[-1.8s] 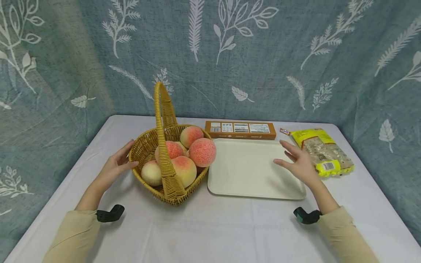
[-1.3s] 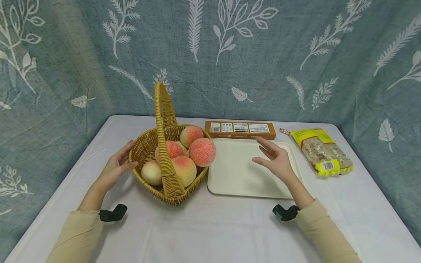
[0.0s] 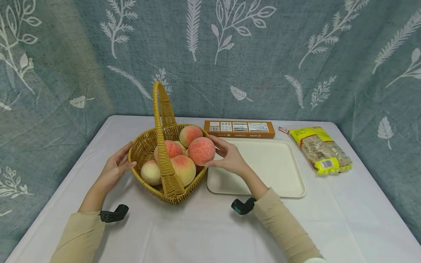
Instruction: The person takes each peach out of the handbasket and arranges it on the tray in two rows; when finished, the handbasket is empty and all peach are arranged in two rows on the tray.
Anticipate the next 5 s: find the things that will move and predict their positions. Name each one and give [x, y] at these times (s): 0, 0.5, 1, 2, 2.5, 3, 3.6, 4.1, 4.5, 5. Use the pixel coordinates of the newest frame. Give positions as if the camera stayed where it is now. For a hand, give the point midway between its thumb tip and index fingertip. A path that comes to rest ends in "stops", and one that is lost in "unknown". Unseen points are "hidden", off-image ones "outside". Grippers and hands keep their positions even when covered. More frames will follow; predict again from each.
pink peach: [201, 151] [202, 152] [202, 151] [221, 138] [230, 133] [231, 133] [229, 137] [225, 139] [223, 140] [222, 141]
right hand: [199, 148] [196, 148] [197, 148] [215, 134] [223, 130] [223, 131] [221, 133] [217, 135] stops

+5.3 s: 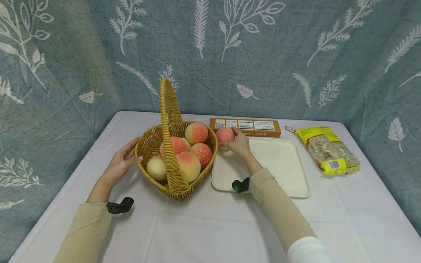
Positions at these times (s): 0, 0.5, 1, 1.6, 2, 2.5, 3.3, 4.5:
yellow peach with red blush: [187, 167] [187, 167] [187, 167] [187, 167] [187, 167] [187, 167] [188, 167] [195, 162]
right hand: [217, 134] [220, 132] [206, 135] [185, 158] [181, 160] [180, 161] [180, 162] [190, 157]

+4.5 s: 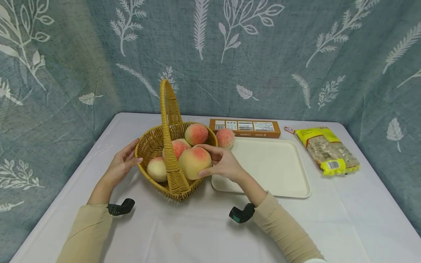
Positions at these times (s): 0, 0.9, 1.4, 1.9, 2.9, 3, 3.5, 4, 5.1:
yellow peach with red blush: [195, 163] [206, 156] [213, 154] [221, 148] [244, 135] [247, 135] [249, 137] [248, 139] [246, 141]
right hand: [190, 158] [202, 152] [208, 151] [217, 143] [241, 132] [242, 132] [244, 133] [241, 134] [241, 138]

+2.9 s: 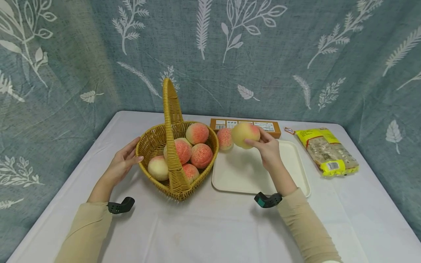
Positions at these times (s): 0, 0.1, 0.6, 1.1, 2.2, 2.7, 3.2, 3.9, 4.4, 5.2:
right hand: [242, 132] [243, 132] [245, 133] [242, 134] [242, 138] [241, 138] [244, 134] [225, 134] [206, 141] [189, 147]

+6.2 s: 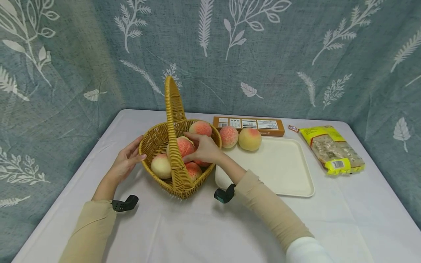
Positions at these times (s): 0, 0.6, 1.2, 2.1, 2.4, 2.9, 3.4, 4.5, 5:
red and cream peach: [183, 150] [182, 150] [190, 142] [219, 132] [227, 131] [235, 131] [244, 130] [275, 136] [279, 141]
right hand: [176, 146] [173, 147] [180, 139] [209, 130] [218, 129] [227, 128] [236, 128] [267, 132] [270, 137]

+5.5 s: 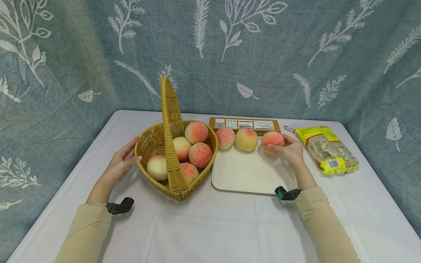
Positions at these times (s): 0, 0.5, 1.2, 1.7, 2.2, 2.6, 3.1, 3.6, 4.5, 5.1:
right hand: [264, 139] [260, 141] [259, 138] [259, 137] [260, 135] [263, 133] [254, 125] [231, 125] [193, 124] [186, 128]

